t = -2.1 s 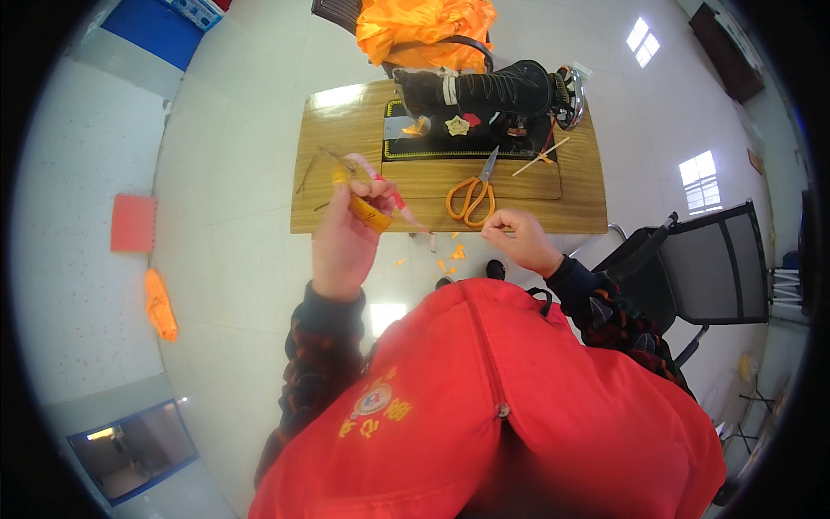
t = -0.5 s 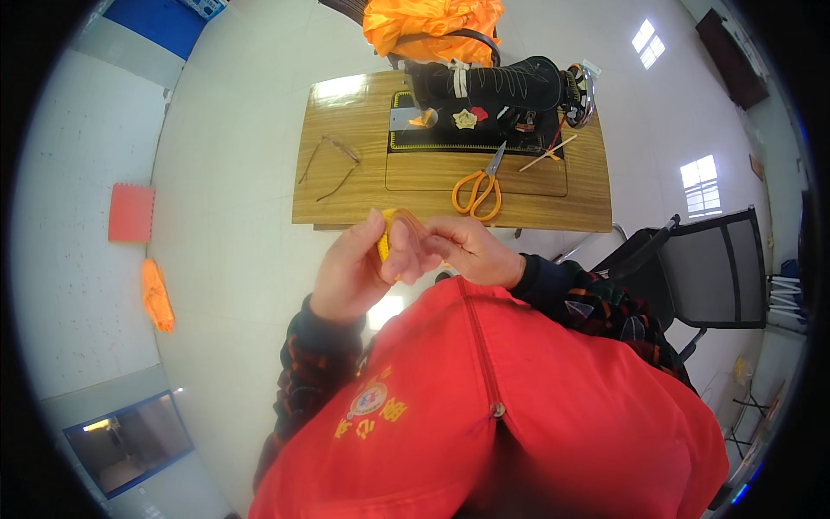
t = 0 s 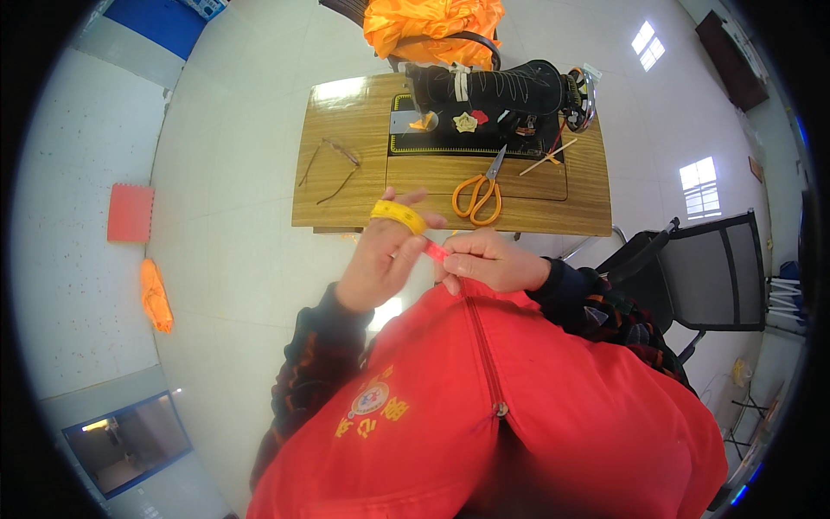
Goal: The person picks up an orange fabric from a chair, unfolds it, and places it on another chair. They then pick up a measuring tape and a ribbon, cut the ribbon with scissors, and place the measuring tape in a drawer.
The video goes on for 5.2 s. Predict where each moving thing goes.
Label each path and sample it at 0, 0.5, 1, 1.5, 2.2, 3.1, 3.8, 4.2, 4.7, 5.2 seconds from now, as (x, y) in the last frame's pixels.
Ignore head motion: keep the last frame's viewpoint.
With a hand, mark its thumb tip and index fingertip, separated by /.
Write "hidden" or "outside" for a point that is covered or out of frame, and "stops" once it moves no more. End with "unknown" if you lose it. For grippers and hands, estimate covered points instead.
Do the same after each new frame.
yellow measuring tape: (399, 217) (436, 249) (383, 220) (404, 215) (409, 225) (422, 248) (446, 229) stops
left hand: (421, 240)/(433, 231) (428, 262)/(425, 297) (353, 206)/(396, 243) (404, 225)/(433, 229) (437, 251)/(431, 246) (413, 241)/(435, 275) (450, 252)/(453, 248) (448, 251)/(453, 250) (443, 245)/(435, 239) (451, 245)/(459, 243)
right hand: (447, 261)/(444, 279) (459, 221)/(454, 222) (438, 246)/(426, 259) (440, 257)/(435, 275) (470, 210)/(453, 242) (448, 250)/(434, 247) (459, 221)/(456, 217) (462, 221)/(456, 211) (451, 234)/(444, 233) (468, 226)/(458, 219)

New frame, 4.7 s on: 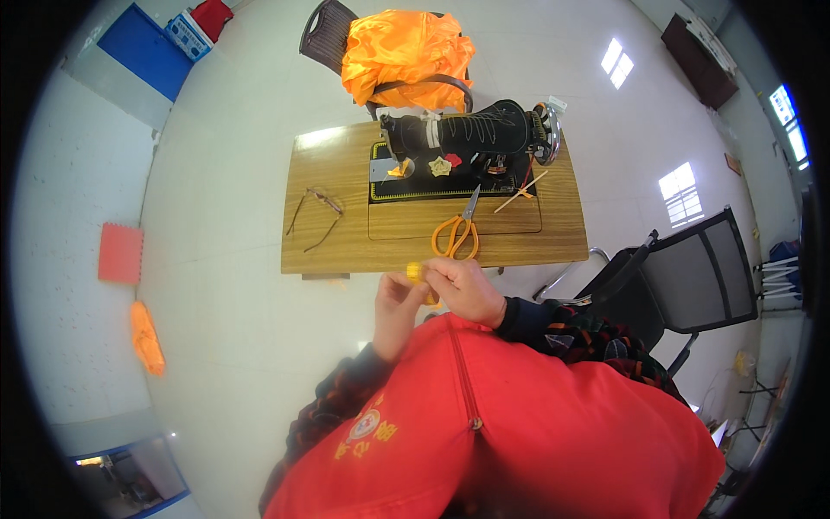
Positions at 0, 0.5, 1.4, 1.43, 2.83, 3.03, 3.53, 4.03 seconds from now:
yellow measuring tape: (418, 275) (423, 275) (509, 241) (508, 240) (376, 361) (349, 375) (308, 356) (265, 346)
left hand: (423, 286)/(416, 280) (431, 285)/(439, 283) (509, 256)/(511, 260) (509, 256)/(511, 259) (370, 373)/(388, 373) (347, 386)/(362, 384) (313, 368)/(324, 366) (267, 358)/(267, 355)
right hand: (429, 275)/(423, 274) (444, 266)/(434, 261) (508, 243)/(505, 246) (507, 241)/(503, 246) (383, 366)/(379, 357) (358, 378)/(352, 370) (310, 361)/(306, 357) (270, 347)/(266, 344)

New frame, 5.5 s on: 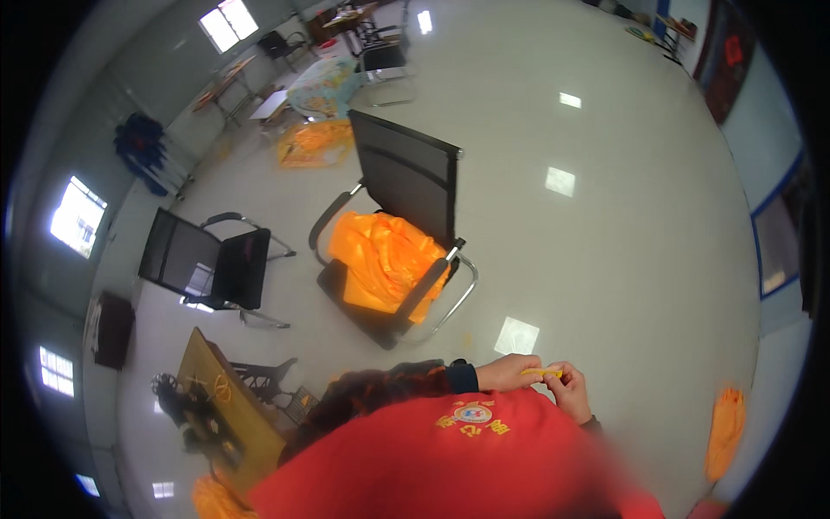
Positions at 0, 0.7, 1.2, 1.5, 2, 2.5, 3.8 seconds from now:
yellow measuring tape: (542, 372) (517, 292) (568, 197) (564, 158) (515, 103) (473, 72) (373, 54)
left hand: (539, 379)/(536, 378) (507, 300)/(507, 303) (562, 201)/(562, 210) (562, 160)/(562, 168) (512, 105)/(514, 111) (473, 75)/(476, 79) (372, 55)/(375, 58)
right hand: (547, 376)/(545, 373) (519, 295)/(517, 294) (568, 197)/(567, 197) (565, 159)/(563, 159) (516, 103)/(515, 104) (474, 71)/(474, 73) (373, 53)/(374, 55)

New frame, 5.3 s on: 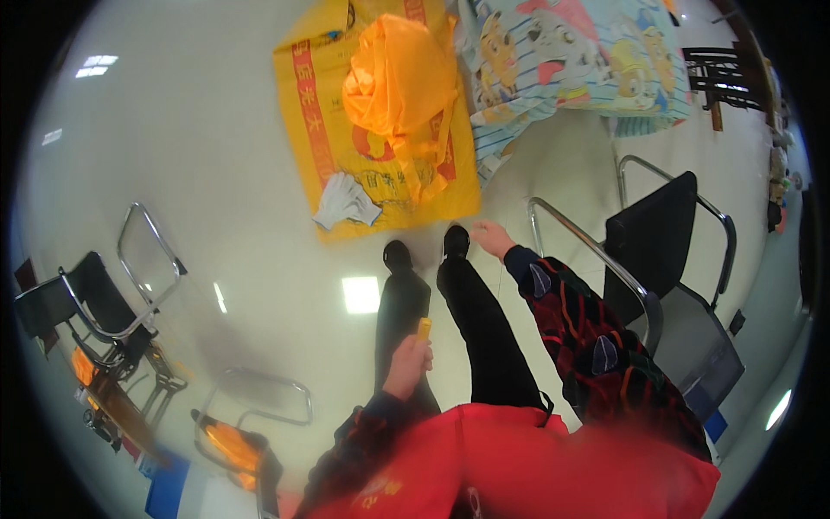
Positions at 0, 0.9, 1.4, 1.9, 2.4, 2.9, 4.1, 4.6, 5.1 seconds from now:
yellow measuring tape: (424, 330) (417, 310) (390, 296) (397, 405) (319, 449) (246, 457) outside outside outside
orange satin ribbon: (410, 171) (409, 178) (400, 255) (404, 350) (398, 365) (376, 370) (333, 518) outside outside
left hand: (424, 343)/(430, 345) (417, 319)/(422, 321) (396, 311)/(405, 305) (398, 419)/(410, 418) (313, 457)/(320, 452) (246, 456)/(237, 450) outside outside outside
right hand: (470, 234)/(473, 228) (428, 226)/(424, 219) (431, 339)/(410, 326) (425, 312)/(413, 328) (474, 213)/(463, 217) (643, 150)/(632, 155) outside outside outside/(173, 516)

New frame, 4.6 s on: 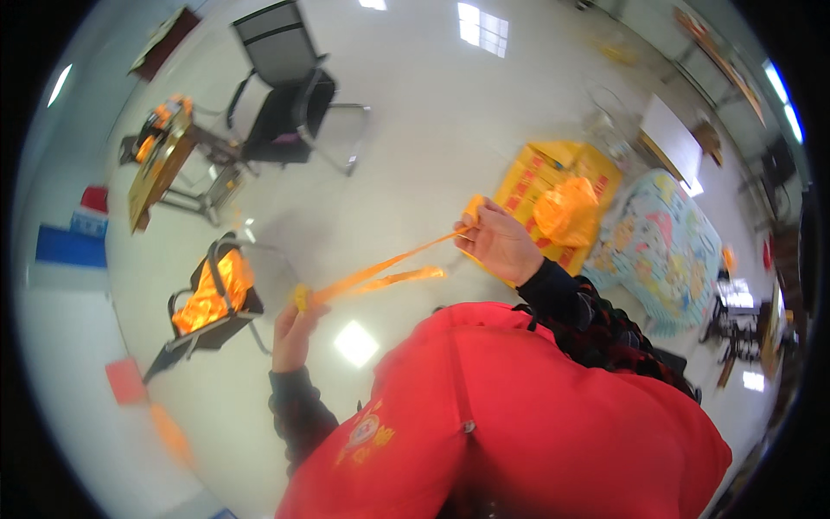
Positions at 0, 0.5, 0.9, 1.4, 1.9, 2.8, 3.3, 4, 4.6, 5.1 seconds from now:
yellow measuring tape: (302, 298) (234, 340) (169, 297) (129, 283) (151, 293) (121, 249) (118, 251) (120, 262) (118, 260) (119, 266)
orange satin ribbon: (386, 265) (270, 276) (208, 222) (160, 220) (156, 240) (131, 237) (130, 232) (136, 239) stops
orange-handled scissors: hidden hidden (158, 167) (158, 167) (158, 167) (158, 167) (166, 164) (169, 156) (137, 172) (143, 210)
left hand: (306, 310)/(317, 301) (237, 346)/(244, 337) (173, 299)/(180, 294) (132, 285)/(136, 282) (151, 295)/(154, 296) (122, 246)/(126, 245) (119, 251)/(122, 247) (121, 262)/(124, 257) (120, 260)/(122, 254) (121, 266)/(123, 260)
right hand: (482, 210)/(478, 209) (320, 185)/(311, 182) (252, 151)/(244, 149) (187, 168)/(183, 174) (155, 214)/(152, 218) (166, 173)/(167, 172) (167, 169)/(172, 161) (174, 158)/(177, 157) (146, 177)/(146, 178) (153, 212)/(164, 219)

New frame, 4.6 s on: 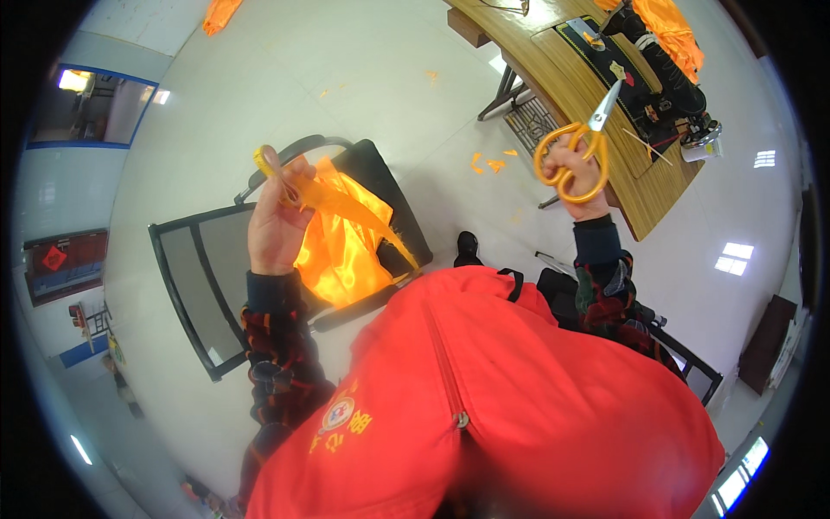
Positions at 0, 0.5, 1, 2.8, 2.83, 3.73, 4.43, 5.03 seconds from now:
yellow measuring tape: (270, 167) (259, 165) (249, 176) (254, 225) (258, 222) (340, 205) (363, 255) (353, 244)
orange satin ribbon: (348, 208) (340, 207) (318, 200) (304, 241) (308, 236) (378, 235) (350, 241) (358, 269)
orange-handled scissors: (580, 149) (423, 261) (399, 277) (578, 123) (582, 125) (595, 126) stops
left hand: (271, 176)/(292, 171) (263, 176)/(282, 166) (258, 186)/(277, 169) (262, 239)/(272, 228) (265, 238)/(276, 227) (337, 214)/(356, 214) (360, 259)/(360, 249) (342, 263)/(337, 249)
right hand: (556, 157)/(556, 143) (423, 266)/(412, 273) (401, 270)/(390, 293) (581, 134)/(593, 134) (582, 135)/(594, 134) (397, 250)/(387, 241) (384, 249)/(379, 245) (372, 285)/(377, 278)

